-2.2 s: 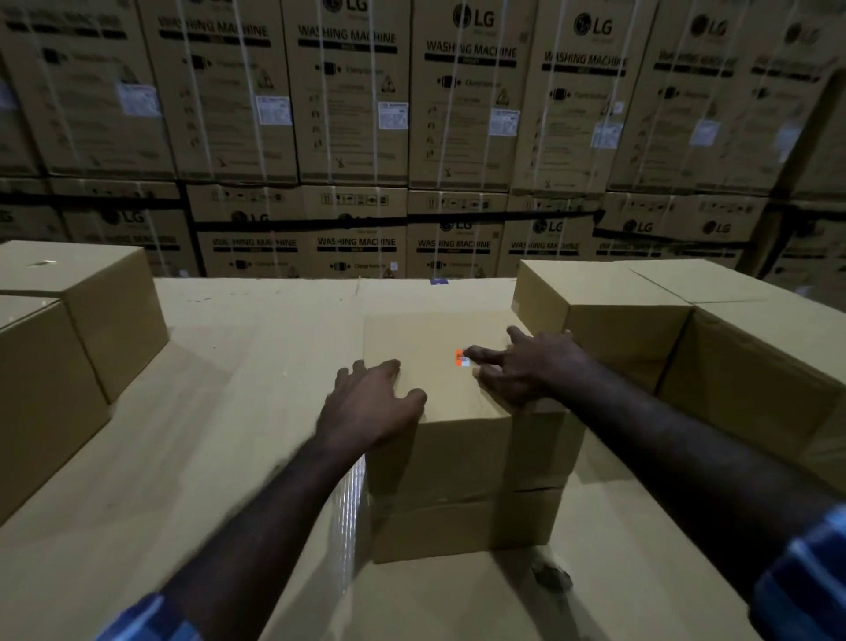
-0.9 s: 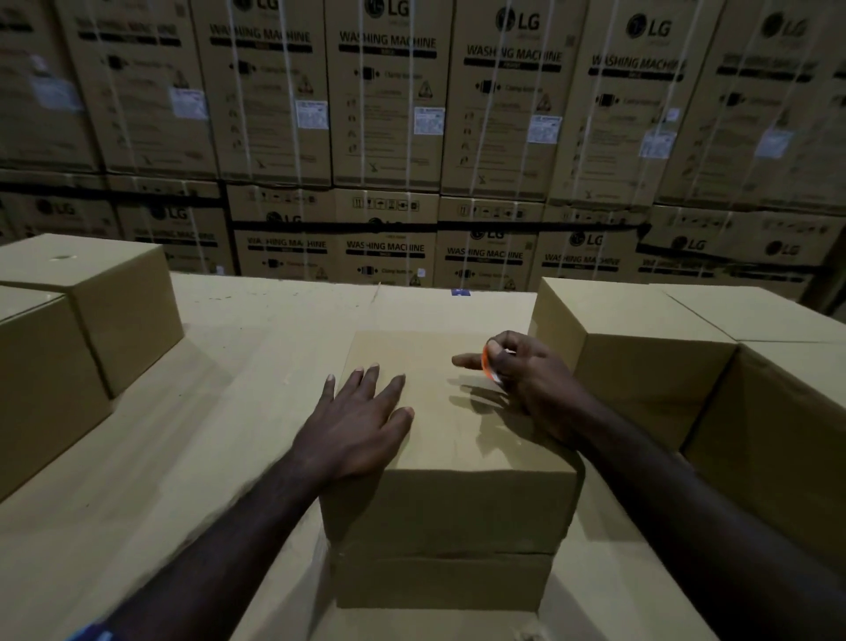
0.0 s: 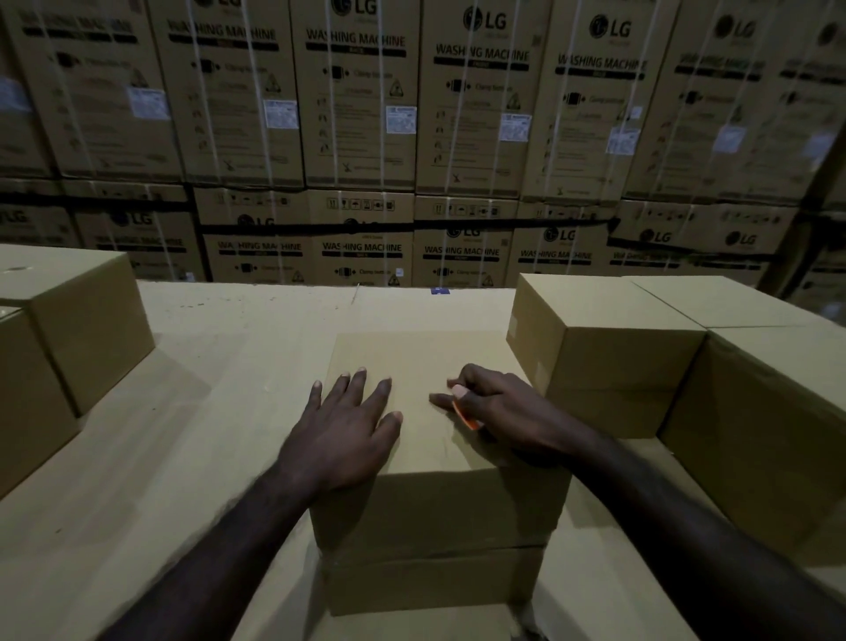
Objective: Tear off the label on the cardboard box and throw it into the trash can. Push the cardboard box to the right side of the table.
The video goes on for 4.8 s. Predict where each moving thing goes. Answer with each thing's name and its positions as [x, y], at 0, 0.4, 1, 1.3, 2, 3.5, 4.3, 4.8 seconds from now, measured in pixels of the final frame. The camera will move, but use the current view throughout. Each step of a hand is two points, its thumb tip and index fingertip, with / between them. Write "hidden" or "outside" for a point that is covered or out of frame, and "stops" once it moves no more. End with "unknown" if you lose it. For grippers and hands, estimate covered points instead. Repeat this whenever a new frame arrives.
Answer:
orange and white sticker label: [465, 415] [456, 418] [488, 423] [618, 412] outside hidden hidden hidden
left hand: [402, 412]/[389, 371] [399, 412]/[389, 372] [401, 411]/[390, 372] [415, 406]/[388, 359] outside outside outside [647, 455]/[600, 368]
right hand: [452, 384]/[449, 397] [443, 383]/[439, 391] [476, 388]/[475, 402] [614, 382]/[607, 396] outside outside outside [717, 415]/[705, 398]

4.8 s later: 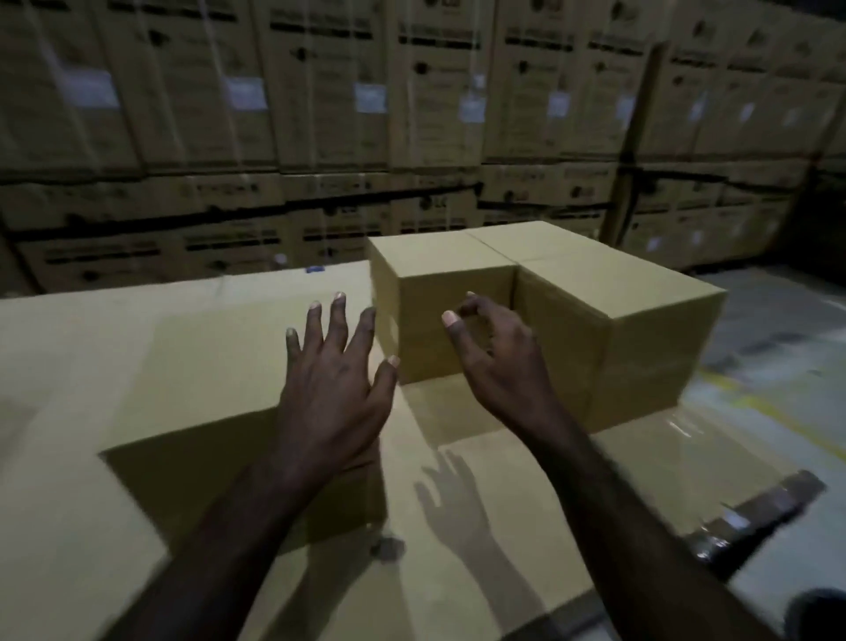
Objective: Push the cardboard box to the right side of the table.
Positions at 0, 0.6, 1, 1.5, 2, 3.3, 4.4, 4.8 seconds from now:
plain cardboard box: [231, 416] [231, 416] [231, 419] [327, 407] [515, 395] [521, 354] [507, 354] [504, 362]
left hand: [395, 356]/[369, 296] [217, 374]/[193, 351] [206, 384]/[184, 355] [315, 376]/[287, 322] [514, 374]/[469, 330] [520, 320]/[471, 307] [524, 319]/[476, 306] [517, 318]/[472, 299]
right hand: [449, 315]/[453, 306] [284, 350]/[301, 330] [293, 362]/[309, 342] [390, 348]/[405, 326] [562, 358]/[563, 343] [568, 306]/[567, 320] [567, 308]/[562, 319] [571, 297]/[562, 313]

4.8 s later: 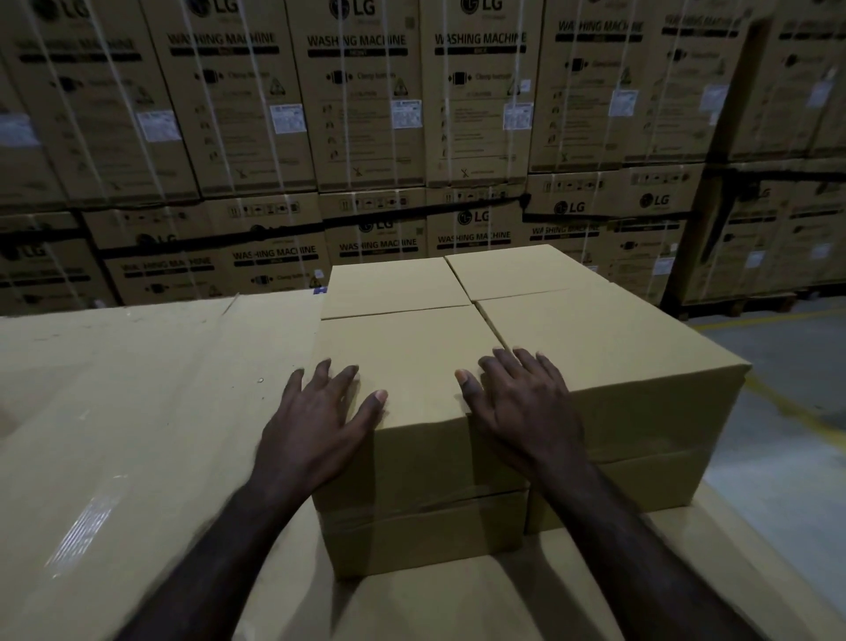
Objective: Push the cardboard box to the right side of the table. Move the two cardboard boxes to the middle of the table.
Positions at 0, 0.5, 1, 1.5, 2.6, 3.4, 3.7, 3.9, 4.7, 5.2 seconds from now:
left hand: [381, 394]/[355, 359] [255, 375]/[239, 321] outside outside outside outside outside outside outside outside
right hand: [466, 369]/[484, 380] [308, 339]/[349, 329] outside outside outside outside outside outside outside outside/[39, 360]

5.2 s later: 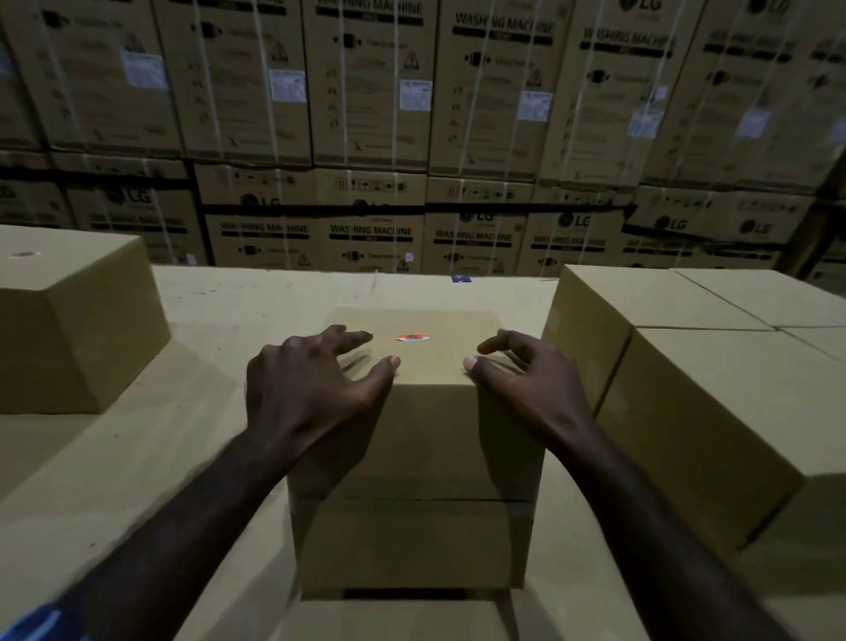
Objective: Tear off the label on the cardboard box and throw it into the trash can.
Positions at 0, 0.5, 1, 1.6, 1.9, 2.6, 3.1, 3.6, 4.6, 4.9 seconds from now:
orange and white sticker label: [414, 337] [414, 337] [414, 337] [435, 324] [446, 317] [438, 368] [439, 374] [433, 375] [460, 370] [498, 396]
left hand: [397, 359]/[367, 330] [406, 428]/[380, 408] [395, 391]/[383, 351] [394, 394]/[384, 353] [391, 393]/[383, 354] [393, 393]/[384, 353] [392, 394]/[383, 353] [394, 393]/[383, 352] [399, 394]/[384, 348] [440, 404]/[419, 338]
right hand: [469, 357]/[478, 345] [485, 417]/[490, 390] [403, 378]/[421, 357] [409, 359]/[410, 358] [468, 304]/[464, 307] [452, 348]/[451, 356] [457, 349]/[456, 370] [447, 352]/[447, 373] [465, 360]/[469, 358] [505, 384]/[510, 382]

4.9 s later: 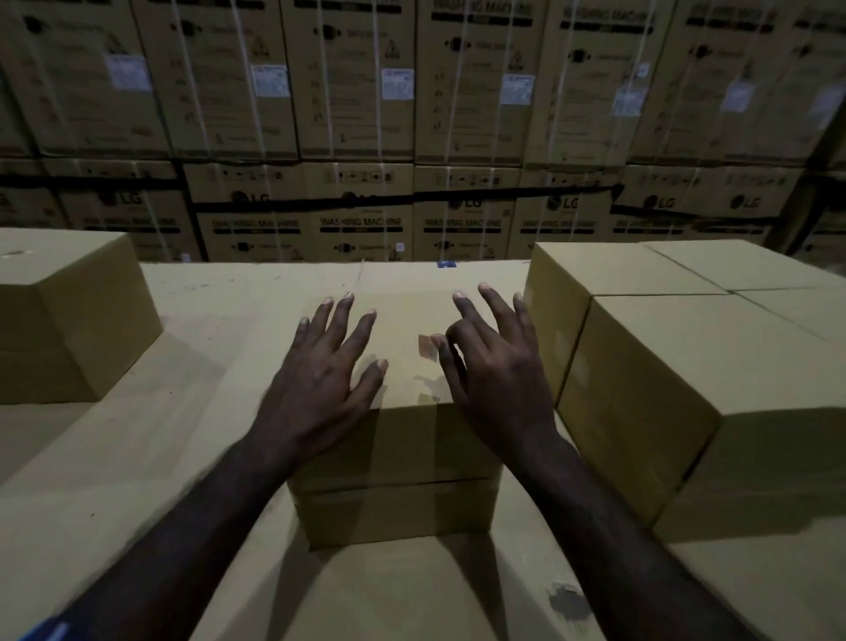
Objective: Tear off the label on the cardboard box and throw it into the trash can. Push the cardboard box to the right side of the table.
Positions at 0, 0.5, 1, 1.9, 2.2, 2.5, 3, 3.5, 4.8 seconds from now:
orange and white sticker label: [428, 348] [544, 415] outside outside outside outside hidden hidden hidden
left hand: [384, 360]/[370, 306] [489, 429]/[480, 345] outside outside outside outside outside outside [826, 580]/[769, 444]
right hand: [442, 341]/[452, 342] [572, 410]/[583, 403] outside unknown

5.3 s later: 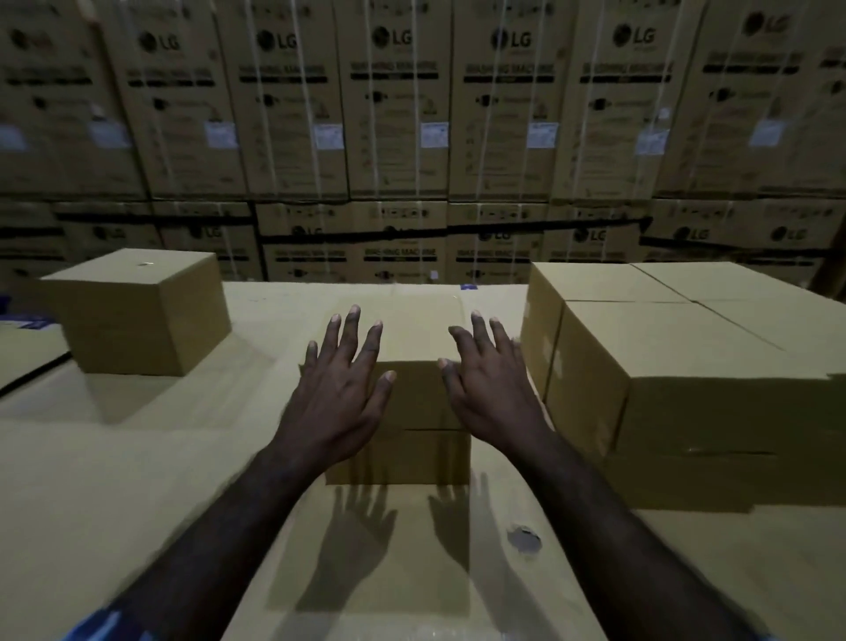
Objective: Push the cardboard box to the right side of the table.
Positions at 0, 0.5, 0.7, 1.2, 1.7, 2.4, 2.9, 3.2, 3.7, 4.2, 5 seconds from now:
plain cardboard box: [399, 383] [399, 383] [399, 365] [391, 357] [412, 253] [732, 175] outside outside outside outside outside
left hand: [390, 371]/[375, 316] [369, 345]/[354, 326] [367, 341]/[350, 326] [367, 338]/[353, 322] [396, 228]/[383, 200] [723, 120]/[684, 101] outside/[799, 125] outside/[819, 130] outside/[817, 154] stops
right hand: [445, 358]/[452, 324] [433, 341]/[439, 330] [432, 338]/[437, 326] [426, 333]/[434, 324] [465, 216]/[469, 209] [808, 95]/[806, 88] outside outside outside outside outside

